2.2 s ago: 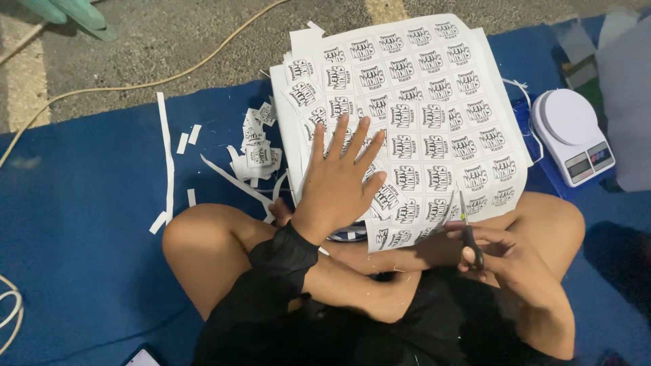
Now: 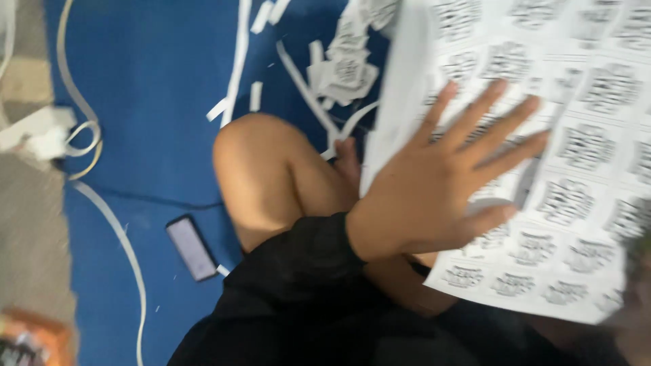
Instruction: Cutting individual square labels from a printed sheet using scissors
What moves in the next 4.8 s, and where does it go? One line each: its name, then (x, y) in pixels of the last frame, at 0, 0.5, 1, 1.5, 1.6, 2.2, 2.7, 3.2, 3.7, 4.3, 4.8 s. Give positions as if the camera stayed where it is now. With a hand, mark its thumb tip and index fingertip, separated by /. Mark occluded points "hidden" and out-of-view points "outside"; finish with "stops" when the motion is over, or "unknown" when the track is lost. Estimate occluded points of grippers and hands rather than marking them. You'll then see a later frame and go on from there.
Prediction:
black and green scissors: hidden hidden hidden outside outside (558, 321) (532, 308) (535, 308) (536, 314) (532, 303) (532, 300)
printed label strip: (595, 132) (595, 132) (595, 132) outside outside (609, 145) (609, 174) (625, 186) (633, 195) (633, 195) (629, 204)
left hand: (520, 211)/(548, 137) (543, 208)/(566, 148) (540, 206)/(564, 148) outside/(598, 184) (650, 205)/(614, 143) (567, 208)/(574, 164) (571, 235)/(606, 190) (579, 260)/(624, 184) (582, 277)/(635, 188) (576, 279)/(632, 181) (584, 288)/(634, 187)

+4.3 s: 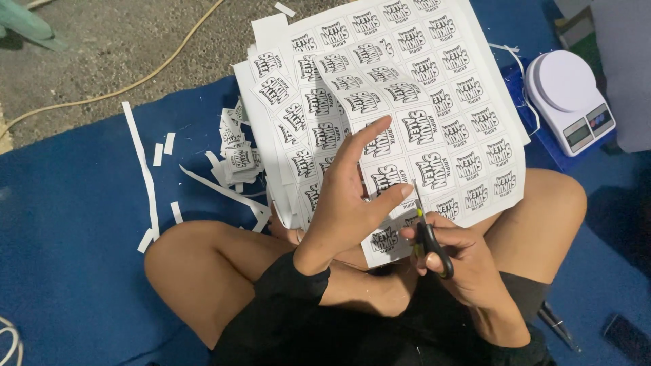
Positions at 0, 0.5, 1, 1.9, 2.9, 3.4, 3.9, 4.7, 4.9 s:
black and green scissors: (424, 227) (424, 225) (420, 229) (426, 227) (424, 232) (425, 234) (428, 236) (425, 250) (446, 243)
printed label strip: (392, 127) (391, 132) (393, 136) (400, 138) (398, 143) (394, 138) (401, 136) (374, 128) (383, 132)
left hand: (407, 186)/(387, 121) (408, 185)/(391, 124) (406, 187)/(392, 118) (415, 196)/(398, 120) (401, 189)/(390, 115) (399, 192)/(387, 113) (404, 197)/(391, 114) (383, 169)/(369, 107) (387, 169)/(375, 110)
right hand: (429, 258)/(403, 233) (429, 255)/(404, 235) (427, 260)/(401, 237) (428, 252)/(404, 229) (419, 261)/(417, 225) (419, 262)/(407, 236) (424, 261)/(415, 261) (429, 285)/(410, 255) (449, 283)/(424, 248)

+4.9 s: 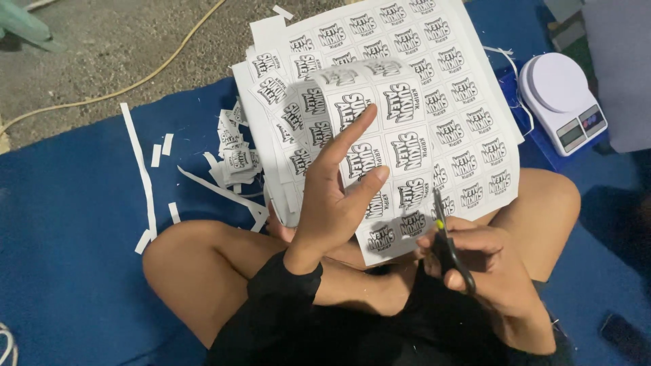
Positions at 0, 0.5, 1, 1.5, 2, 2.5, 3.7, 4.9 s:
black and green scissors: (442, 240) (413, 227) (414, 229) (418, 224) (417, 221) (417, 219) (417, 225) (426, 220)
printed label strip: (380, 130) (388, 137) (392, 136) (398, 139) (400, 141) (399, 139) (401, 168) (410, 145)
left hand: (385, 166)/(372, 108) (393, 173)/(380, 111) (397, 178)/(380, 111) (401, 185)/(387, 116) (401, 190)/(390, 117) (401, 192)/(389, 116) (395, 183)/(393, 126) (413, 207)/(407, 124)
right hand: (446, 279)/(421, 245) (421, 262)/(394, 235) (419, 263)/(396, 236) (426, 259)/(399, 235) (423, 260)/(417, 227) (423, 256)/(420, 228) (425, 259)/(412, 225) (426, 255)/(419, 225)

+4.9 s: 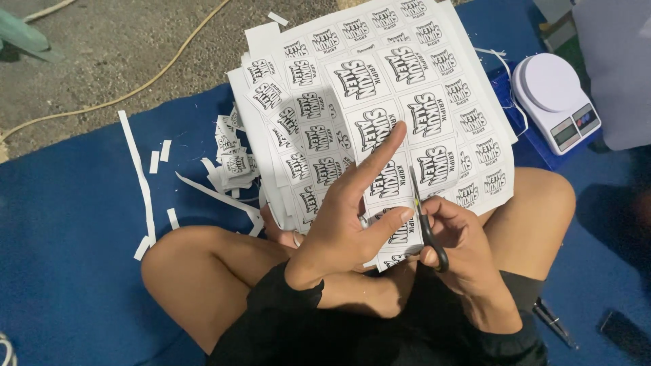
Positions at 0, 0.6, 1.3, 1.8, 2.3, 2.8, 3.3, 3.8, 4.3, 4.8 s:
black and green scissors: (422, 221) (421, 219) (426, 201) (414, 226) (418, 224) (426, 217) (429, 203) (434, 193) (439, 181) (439, 173)
printed label strip: (403, 147) (402, 148) (415, 151) (395, 162) (406, 167) (415, 167) (423, 166) (427, 168) (440, 164) (458, 158)
left hand: (408, 208)/(400, 127) (405, 211)/(401, 130) (413, 220)/(414, 138) (391, 190)/(382, 127) (401, 203)/(389, 131) (412, 209)/(401, 135) (419, 215)/(409, 140) (422, 218)/(416, 144) (427, 225)/(422, 148) (421, 225)/(421, 151)
right hand: (423, 255)/(416, 226) (422, 254)/(416, 219) (429, 236)/(427, 216) (416, 261)/(401, 226) (419, 259)/(405, 236) (430, 252)/(425, 159) (434, 241)/(431, 147) (433, 227)/(433, 137) (437, 219)/(438, 132) (438, 207)/(437, 119)

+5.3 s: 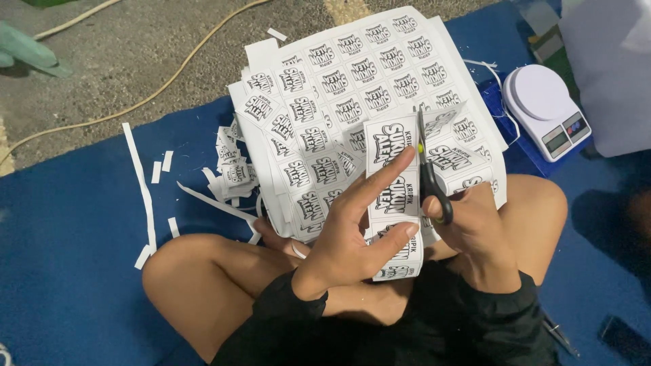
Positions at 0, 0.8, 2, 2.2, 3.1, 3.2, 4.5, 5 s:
black and green scissors: (425, 167) (432, 220) outside (582, 252) (566, 234) (568, 237) (565, 222) (553, 220)
printed label strip: (448, 158) (439, 99) (439, 99) (439, 99) (439, 99) (439, 99) (441, 96) (372, 139)
printed label strip: (394, 193) (330, 152) (347, 119) stops
left hand: (411, 223)/(409, 151) (340, 130)/(310, 75) outside/(389, 269) outside/(250, 304) (236, 264)/(222, 241) (235, 259)/(224, 237) (457, 158)/(451, 141) (325, 158)/(320, 146)
right hand: (426, 200)/(421, 130) (444, 254)/(423, 220) outside/(625, 265) (618, 277)/(569, 248) (593, 246)/(557, 232) (598, 248)/(560, 233) (591, 238)/(554, 222) (576, 234)/(540, 220)

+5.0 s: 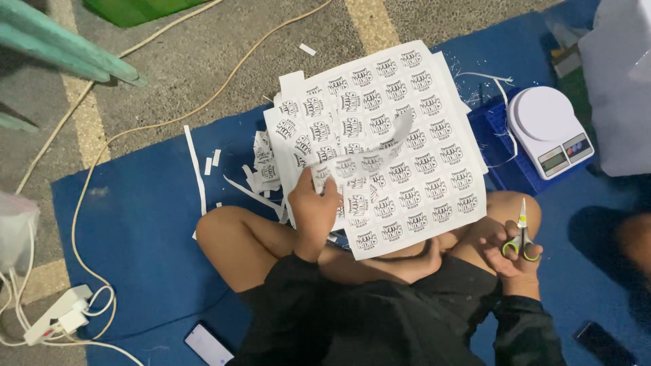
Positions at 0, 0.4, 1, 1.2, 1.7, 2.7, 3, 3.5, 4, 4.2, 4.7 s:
black and green scissors: (522, 234) (515, 229) (524, 228) (525, 231) (441, 243) (402, 232) (401, 231) (405, 231) stops
printed label strip: (371, 158) (357, 150) (434, 160) (412, 150) (402, 157) (401, 174) (400, 177) (404, 183) (407, 188) (408, 189) (409, 193)
left hand: (327, 178)/(325, 167) (332, 168)/(333, 155) (394, 170)/(401, 153) (376, 157)/(378, 143) (377, 173)/(374, 164) (386, 187)/(383, 186) (385, 192)/(381, 191) (392, 197)/(388, 192) (398, 201)/(392, 199) (397, 203)/(392, 202) (386, 194)/(379, 198)
right hand: (539, 248)/(512, 233) (529, 244)/(504, 227) (539, 243)/(512, 225) (541, 245)/(512, 227) (444, 259)/(427, 237) (406, 253)/(389, 234) (405, 252)/(389, 232) (406, 253)/(393, 235) stops

